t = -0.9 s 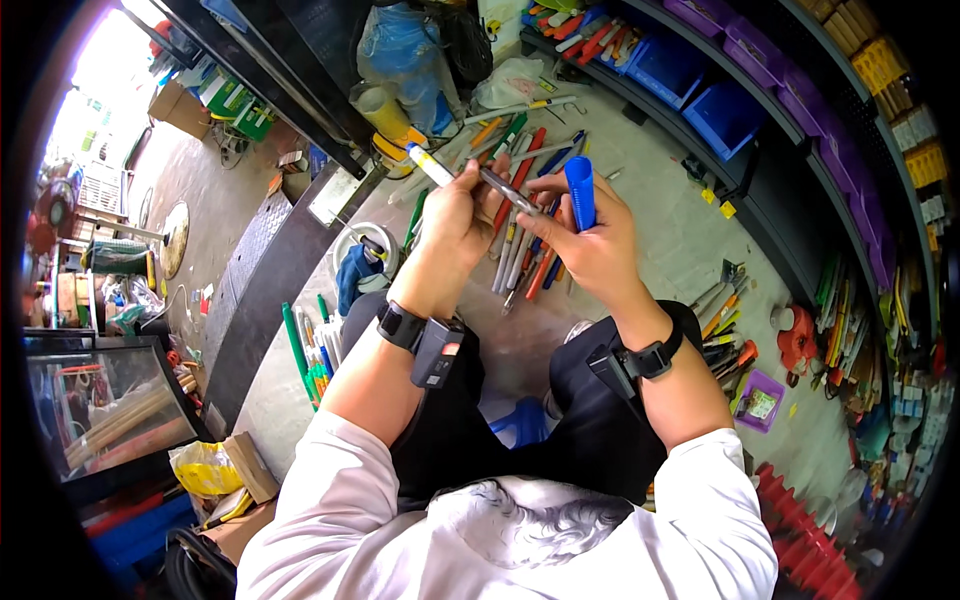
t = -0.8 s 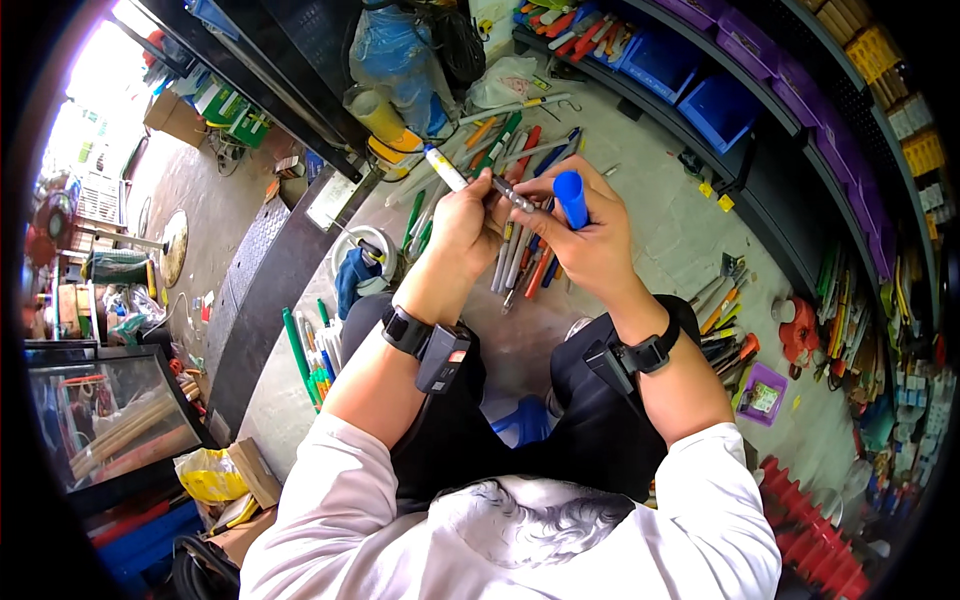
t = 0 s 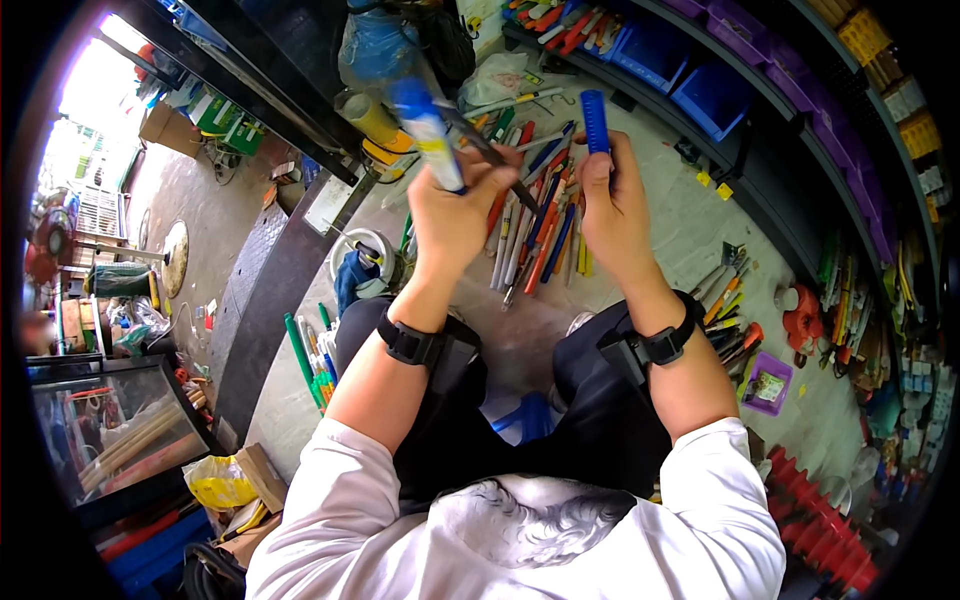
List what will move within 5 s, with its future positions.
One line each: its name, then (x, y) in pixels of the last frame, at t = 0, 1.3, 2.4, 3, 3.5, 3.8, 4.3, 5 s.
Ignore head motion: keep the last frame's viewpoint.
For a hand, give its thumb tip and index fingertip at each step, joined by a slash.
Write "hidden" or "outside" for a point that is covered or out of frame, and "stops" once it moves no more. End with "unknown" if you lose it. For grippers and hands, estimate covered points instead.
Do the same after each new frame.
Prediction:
blue tube half with white and yellow label: (430, 139) (388, 199) (391, 148) (422, 137) (429, 138) (450, 128) (425, 135) (396, 152)
plain blue tube half: (597, 129) (541, 202) (513, 200) (503, 196) (511, 197) (532, 227) (514, 200) (505, 195)
metal drill bit: (495, 160) (524, 217) (466, 181) hidden hidden hidden hidden hidden
left hand: (502, 172)/(479, 177) (514, 213)/(458, 219) (402, 144)/(446, 150) (436, 143)/(480, 155) (453, 143)/(485, 156) (469, 144)/(501, 161) (448, 140)/(485, 153) (420, 145)/(456, 152)
right hand: (568, 164)/(568, 153) (529, 211)/(518, 183) (522, 213)/(532, 198) (507, 208)/(522, 201) (514, 204)/(524, 191) (515, 211)/(512, 221) (522, 199)/(531, 211) (507, 202)/(525, 192)

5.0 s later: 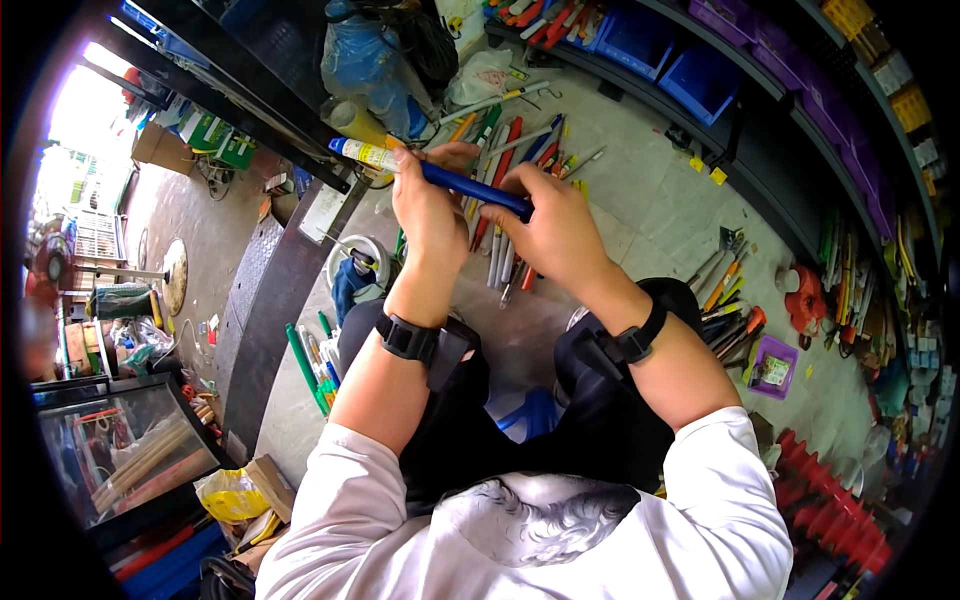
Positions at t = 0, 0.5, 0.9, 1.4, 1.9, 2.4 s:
blue tube half with white and yellow label: (378, 157) (397, 136) (381, 141) (368, 105) (301, 343) (371, 385)
plain blue tube half: (487, 193) (487, 204) (467, 208) (434, 226) (330, 412) hidden
left hand: (401, 149)/(437, 153) (416, 140)/(458, 146) (369, 142)/(409, 143) (393, 149)/(412, 135) (311, 364)/(311, 363) (371, 396)/(366, 393)
right hand: (490, 200)/(508, 188) (501, 192)/(490, 223) (482, 228)/(490, 246) (448, 229)/(430, 247) (415, 247)/(411, 249) (422, 248)/(421, 255)

